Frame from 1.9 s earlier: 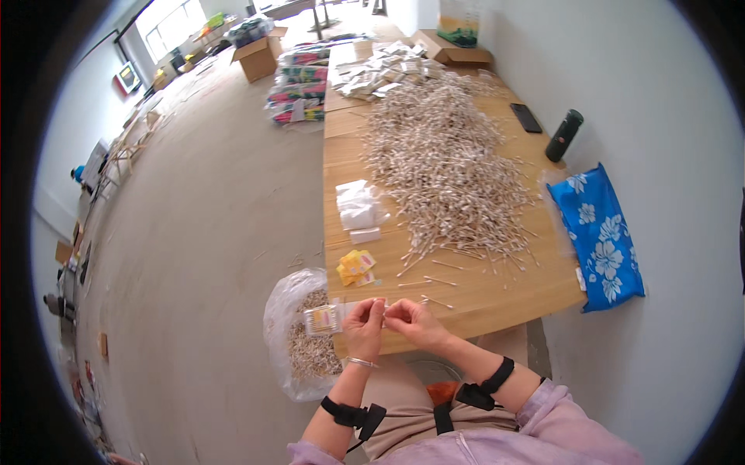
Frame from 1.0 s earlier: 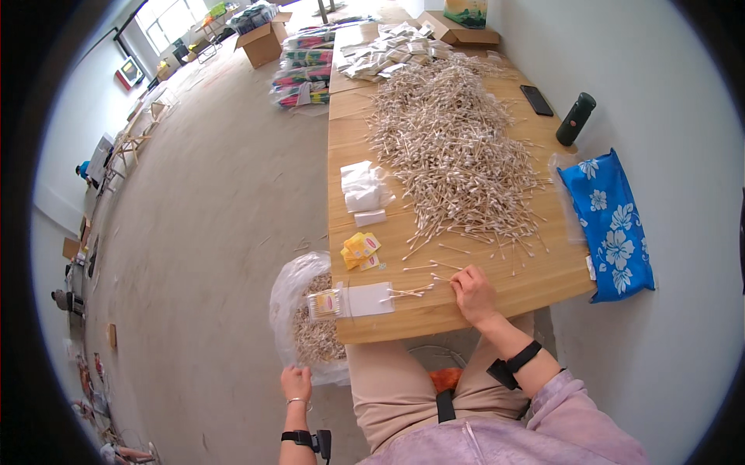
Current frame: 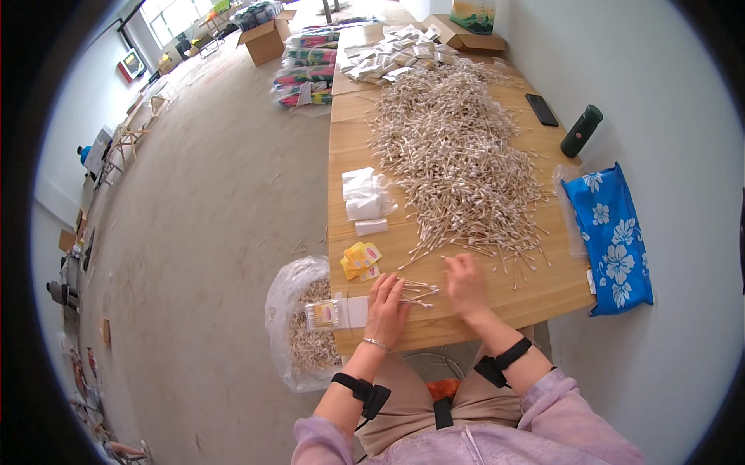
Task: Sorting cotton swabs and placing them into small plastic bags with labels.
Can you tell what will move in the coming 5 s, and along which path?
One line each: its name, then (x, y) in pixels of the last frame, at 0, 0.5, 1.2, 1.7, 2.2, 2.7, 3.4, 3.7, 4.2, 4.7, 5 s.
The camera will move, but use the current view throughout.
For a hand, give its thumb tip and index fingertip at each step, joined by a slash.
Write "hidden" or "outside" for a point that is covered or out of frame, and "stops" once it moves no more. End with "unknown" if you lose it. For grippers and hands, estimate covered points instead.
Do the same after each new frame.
left hand: (404, 303)/(401, 281) (409, 303)/(397, 273) (373, 313)/(375, 298) (296, 348)/(307, 351) (364, 361)/(364, 339) (324, 371)/(323, 364) (379, 329)/(381, 314) (390, 318)/(384, 295) (393, 318)/(384, 294) (392, 314)/(385, 302) (398, 315)/(391, 302)
right hand: (449, 271)/(446, 264) (428, 257)/(424, 256) (425, 303)/(429, 272) (436, 297)/(442, 273) (438, 298)/(441, 274) (436, 300)/(439, 275) (410, 335)/(417, 295) (424, 308)/(434, 272) (407, 330)/(409, 292) (433, 312)/(445, 282) (425, 308)/(432, 283)

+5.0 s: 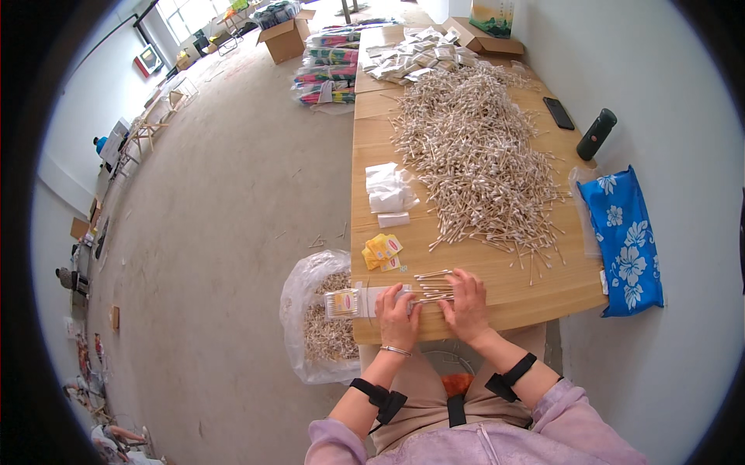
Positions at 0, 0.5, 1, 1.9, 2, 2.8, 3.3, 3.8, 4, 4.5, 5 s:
cotton swab: hidden hidden hidden (430, 306) (430, 305) (418, 306) (413, 316) (418, 321) (419, 323) hidden hidden
left hand: (416, 307)/(410, 294) (405, 304)/(395, 285) (431, 301)/(424, 293) (407, 311)/(407, 304) (412, 305)/(411, 300) (409, 306)/(407, 300) (407, 310)/(407, 307) (411, 317)/(410, 315) (417, 318)/(415, 316) (432, 307)/(422, 271) (436, 302)/(427, 272)
right hand: (442, 301)/(450, 276) (420, 285)/(421, 280) (440, 277)/(439, 275) (439, 310)/(441, 304) (439, 307)/(442, 302) (428, 305)/(429, 300) (418, 321)/(418, 317) (422, 330)/(423, 330) (425, 329)/(427, 330) (457, 283)/(460, 274) (467, 257)/(467, 255)

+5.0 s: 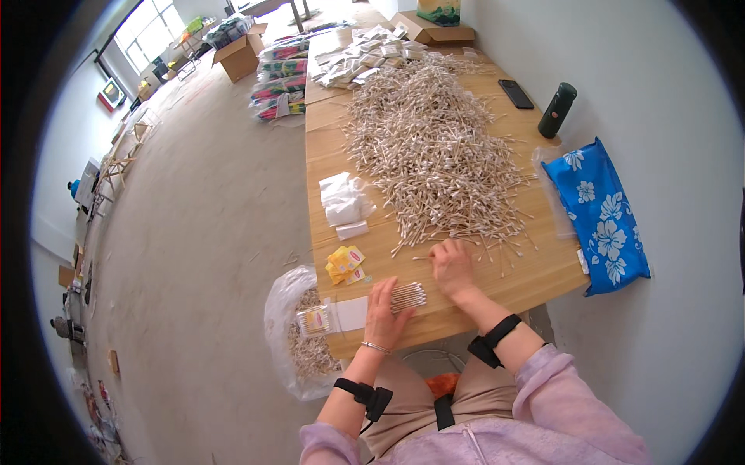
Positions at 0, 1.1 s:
left hand: (408, 307)/(393, 279) (367, 292)/(366, 275)

